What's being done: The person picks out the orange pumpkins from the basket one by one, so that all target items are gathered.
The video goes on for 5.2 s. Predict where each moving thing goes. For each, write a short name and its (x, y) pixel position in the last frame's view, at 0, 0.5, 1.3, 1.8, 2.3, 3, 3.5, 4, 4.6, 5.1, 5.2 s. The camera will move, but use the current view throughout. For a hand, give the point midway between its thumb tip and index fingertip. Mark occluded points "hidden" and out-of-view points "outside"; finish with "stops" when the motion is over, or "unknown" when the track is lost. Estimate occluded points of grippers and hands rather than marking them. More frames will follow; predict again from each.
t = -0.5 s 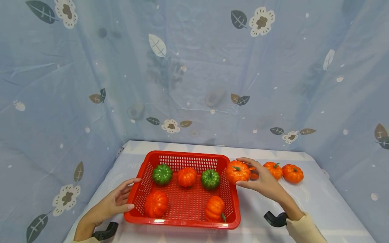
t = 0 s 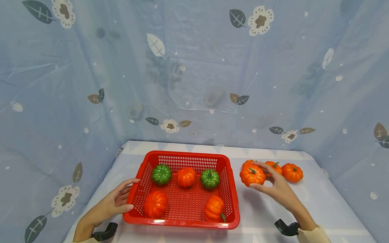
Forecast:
small orange pumpkin: (252, 175) (258, 185) (258, 189) stops
right hand: (251, 174) (257, 183) (258, 187) (258, 185) (259, 173) (230, 164) (202, 168) (182, 177) (178, 182) (183, 182) (182, 182)

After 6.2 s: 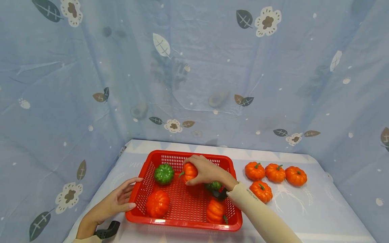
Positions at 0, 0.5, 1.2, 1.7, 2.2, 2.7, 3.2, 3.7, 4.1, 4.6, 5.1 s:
small orange pumpkin: (191, 173) (192, 170) (209, 166) (225, 167) (242, 172) (259, 177) (274, 183) (285, 189) (285, 193) stops
right hand: (183, 174) (187, 169) (203, 166) (221, 166) (238, 170) (256, 175) (272, 180) (283, 187) (284, 190) (282, 191) (287, 185)

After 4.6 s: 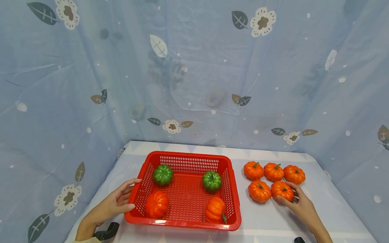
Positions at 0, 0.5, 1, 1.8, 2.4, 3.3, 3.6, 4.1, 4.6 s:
large orange pumpkin: (216, 210) (216, 210) (216, 210) (216, 210) (216, 210) (201, 204) (194, 199) (193, 199) (191, 188)
right hand: (281, 190) (285, 184) (269, 170) (216, 172) (205, 205) (196, 206) (187, 199) (187, 200) (185, 189)

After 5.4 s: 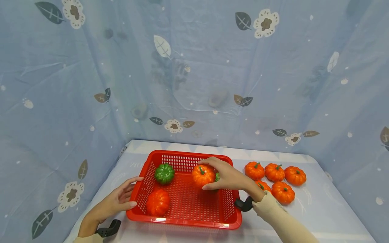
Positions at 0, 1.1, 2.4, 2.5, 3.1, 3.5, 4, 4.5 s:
large orange pumpkin: (204, 175) (236, 173) (289, 186) (291, 187) (309, 191) (308, 195) stops
right hand: (198, 176) (232, 172) (287, 183) (289, 183) (310, 186) (309, 190) (307, 191) (306, 177)

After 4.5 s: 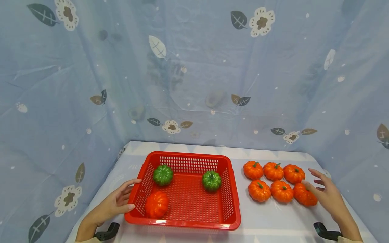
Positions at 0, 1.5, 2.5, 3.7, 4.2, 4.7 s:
large orange pumpkin: (157, 205) (157, 205) (157, 205) (159, 207) (162, 196) (166, 195)
right hand: (305, 175) (204, 161) (163, 195) (156, 209) (156, 192) (160, 199)

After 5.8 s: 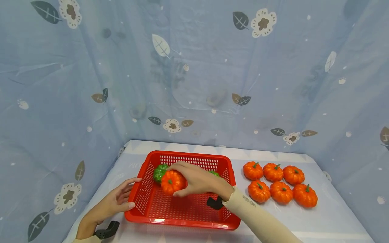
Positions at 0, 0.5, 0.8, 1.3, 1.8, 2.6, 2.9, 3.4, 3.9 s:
large orange pumpkin: (173, 182) (184, 178) (192, 177) (207, 175) (223, 178) (248, 184) (256, 192) (266, 206) (267, 213)
right hand: (168, 184) (180, 178) (187, 177) (204, 175) (221, 177) (248, 183) (256, 190) (265, 203) (266, 211)

